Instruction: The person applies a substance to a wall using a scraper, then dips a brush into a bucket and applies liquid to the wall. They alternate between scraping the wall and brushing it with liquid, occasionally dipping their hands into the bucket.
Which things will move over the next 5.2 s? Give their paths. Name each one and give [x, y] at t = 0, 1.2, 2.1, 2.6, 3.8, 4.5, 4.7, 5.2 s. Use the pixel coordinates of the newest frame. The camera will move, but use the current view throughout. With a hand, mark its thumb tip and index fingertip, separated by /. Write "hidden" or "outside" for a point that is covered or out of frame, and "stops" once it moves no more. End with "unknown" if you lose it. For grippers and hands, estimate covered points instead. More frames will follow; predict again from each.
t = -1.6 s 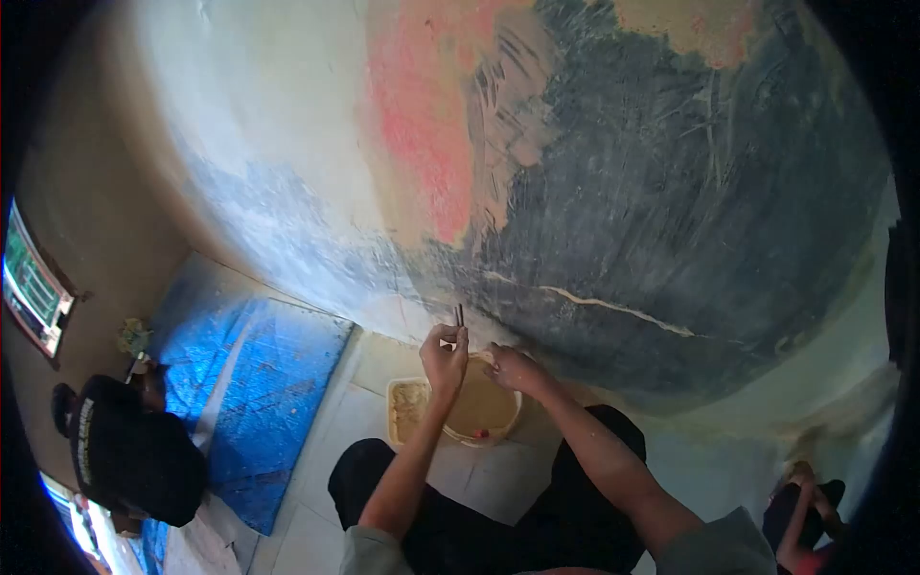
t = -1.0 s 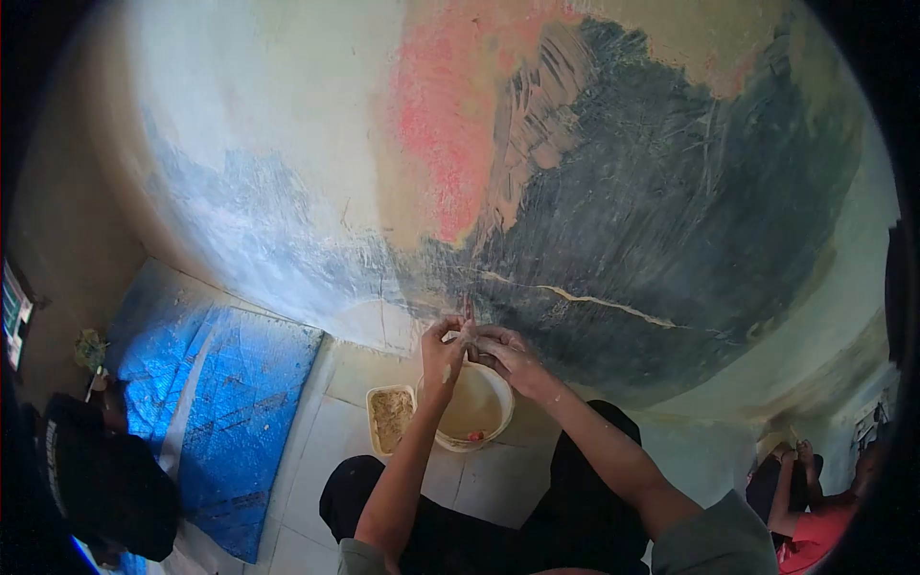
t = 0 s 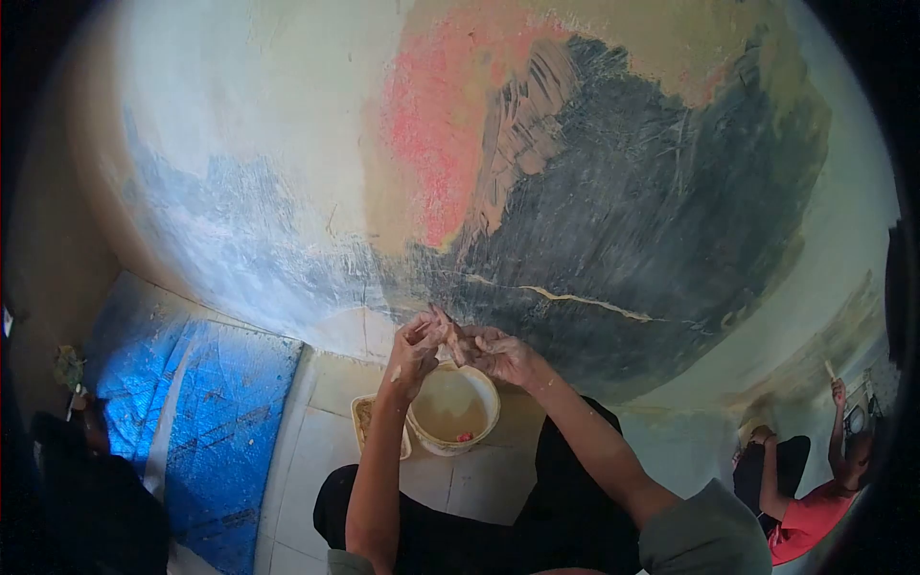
small flat reddish-brown scraper block: [450, 335] [462, 318] [464, 99] [473, 133] [516, 48] [507, 28] [487, 119] [491, 130]
left hand: [445, 327]/[443, 325] [434, 319]/[439, 313] [396, 321]/[412, 316] [406, 316]/[422, 314] [402, 326]/[421, 324] [407, 324]/[426, 322] stops
right hand: [471, 335]/[458, 333] [471, 331]/[462, 315] [507, 174]/[471, 124] [515, 191]/[480, 138] [525, 100]/[524, 45] [532, 122]/[508, 68] [524, 176]/[487, 131] [533, 186]/[492, 138]

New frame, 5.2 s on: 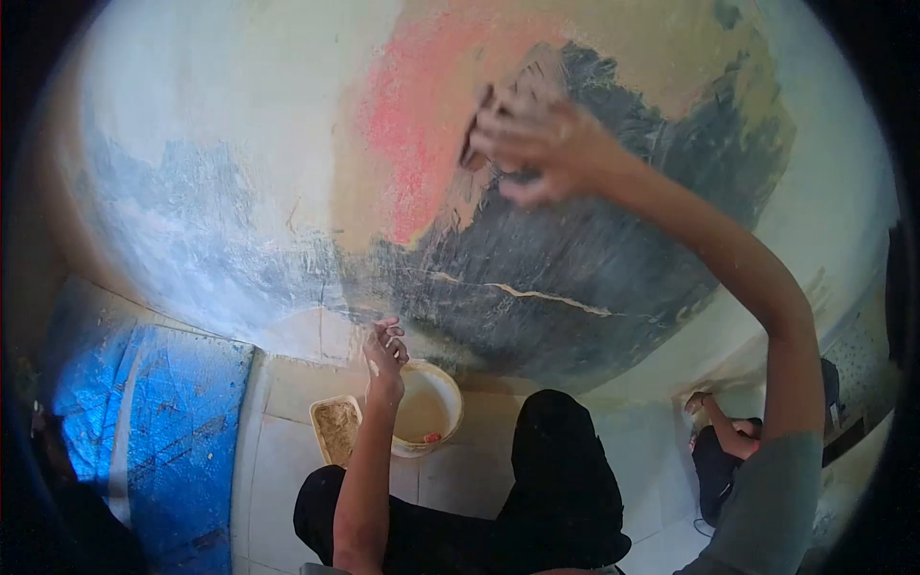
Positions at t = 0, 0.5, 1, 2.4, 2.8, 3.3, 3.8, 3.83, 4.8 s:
small flat reddish-brown scraper block: [476, 126] [471, 144] [491, 117] [441, 192] [466, 102] [461, 136] [441, 218] [447, 190] [413, 328]
left hand: [373, 322]/[394, 321] [371, 325]/[389, 323] [370, 325]/[388, 321] [369, 326]/[389, 324] [371, 327]/[390, 323] [372, 330]/[392, 325] [379, 326]/[400, 322] [377, 326]/[399, 322] [423, 331]/[418, 325]
right hand: [512, 184]/[478, 135] [492, 161]/[480, 109] [511, 141]/[525, 82] [473, 232]/[439, 191] [485, 171]/[466, 119] [480, 199]/[459, 154] [465, 249]/[445, 225] [474, 226]/[458, 200] [416, 342]/[407, 332]

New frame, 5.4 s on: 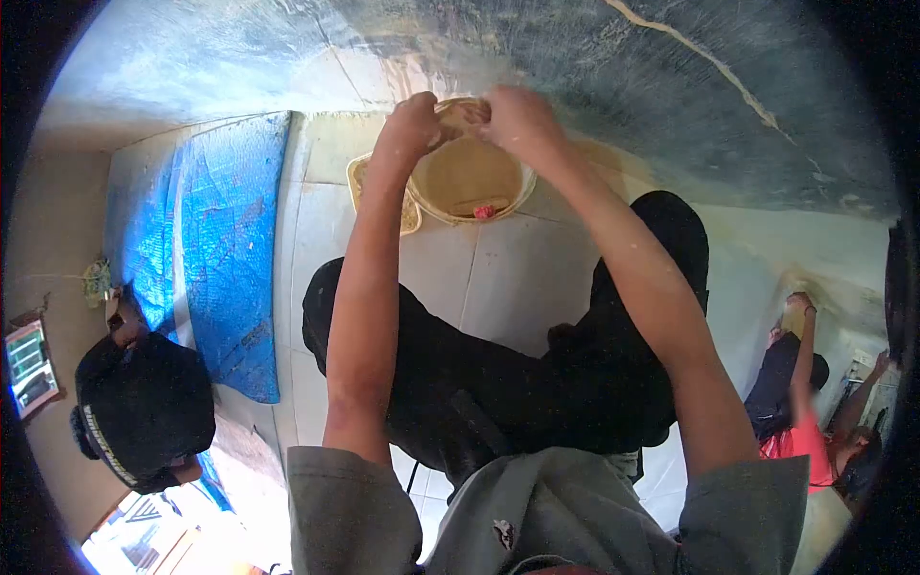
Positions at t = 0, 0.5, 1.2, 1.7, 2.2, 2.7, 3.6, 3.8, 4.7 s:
left hand: [455, 125]/[441, 105] [451, 147]/[440, 120] [442, 182]/[441, 171] [444, 180]/[447, 169] [442, 177]/[444, 169] [453, 181]/[447, 173] [452, 170]/[448, 164] stops
right hand: [481, 123]/[482, 108] [465, 182]/[460, 175] [451, 156]/[439, 150] [462, 162]/[451, 158] [474, 165]/[466, 159] [467, 166]/[466, 159] [482, 161]/[466, 152] stops

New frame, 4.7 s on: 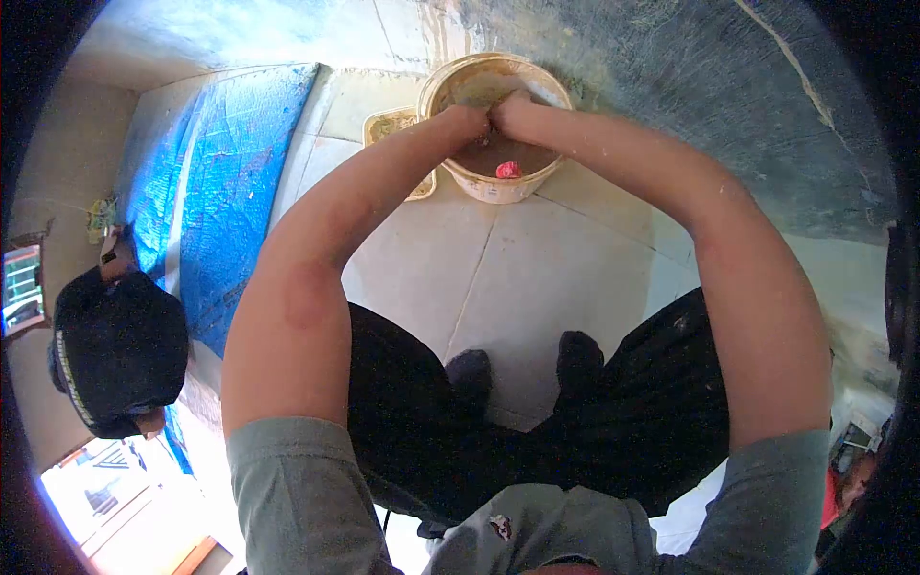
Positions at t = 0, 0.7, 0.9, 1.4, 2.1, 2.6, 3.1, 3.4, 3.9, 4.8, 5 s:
left hand: [473, 145]/[476, 138] [481, 146]/[477, 137] [479, 147]/[477, 139] [471, 138]/[472, 135] [477, 144]/[477, 138] [478, 147]/[475, 140] [486, 125]/[483, 116] [489, 118]/[486, 112] [484, 121]/[485, 112] [380, 18]/[371, 24] [404, 30]/[398, 37]
right hand: [507, 138]/[499, 130] [498, 126]/[497, 124] [501, 126]/[498, 125] [508, 137]/[512, 137] [490, 135]/[496, 132] [505, 134]/[501, 128] [504, 114]/[503, 108] [509, 114]/[501, 105] [504, 106]/[497, 93] unknown

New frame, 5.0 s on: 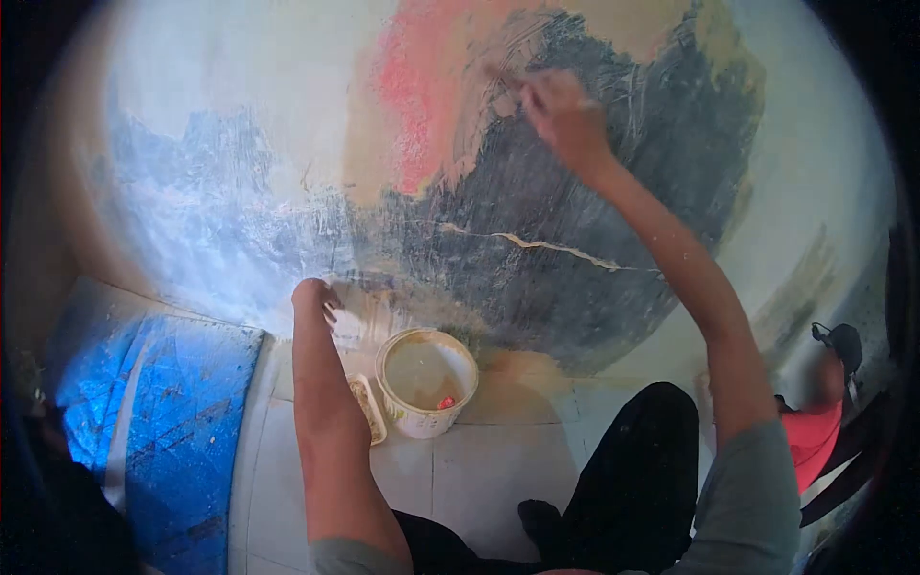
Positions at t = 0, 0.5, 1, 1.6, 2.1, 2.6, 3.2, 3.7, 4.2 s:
small flat reddish-brown scraper block: [505, 76] [510, 40] [475, 121] [484, 77] [459, 146] [445, 208] [434, 153] hidden hidden
left hand: [344, 310]/[337, 316] [356, 296]/[347, 300] [355, 282]/[344, 289] [347, 285]/[333, 286] [348, 282]/[332, 283] [352, 283]/[339, 286] [356, 283]/[342, 286] unknown
right hand: [532, 101]/[528, 84] [530, 67]/[521, 58] [508, 111]/[497, 99] [496, 113]/[487, 104] [485, 146]/[479, 140] [476, 169]/[459, 163] [460, 144]/[455, 135] unknown

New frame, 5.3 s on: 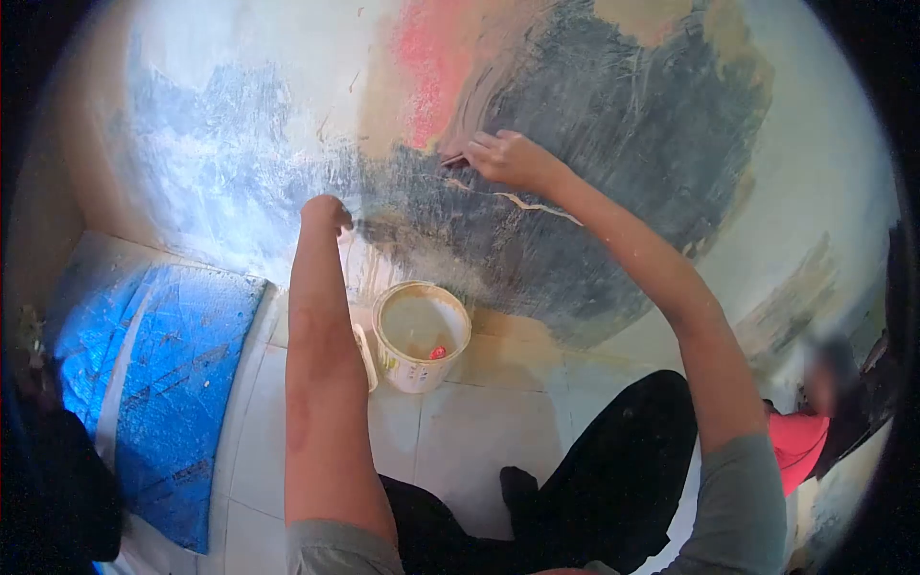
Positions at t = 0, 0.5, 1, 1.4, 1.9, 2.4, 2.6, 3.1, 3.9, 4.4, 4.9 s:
small flat reddish-brown scraper block: [457, 160] [454, 151] [451, 142] [449, 135] [447, 151] [452, 105] [473, 77] [505, 27] [422, 158] [398, 196] [376, 232]

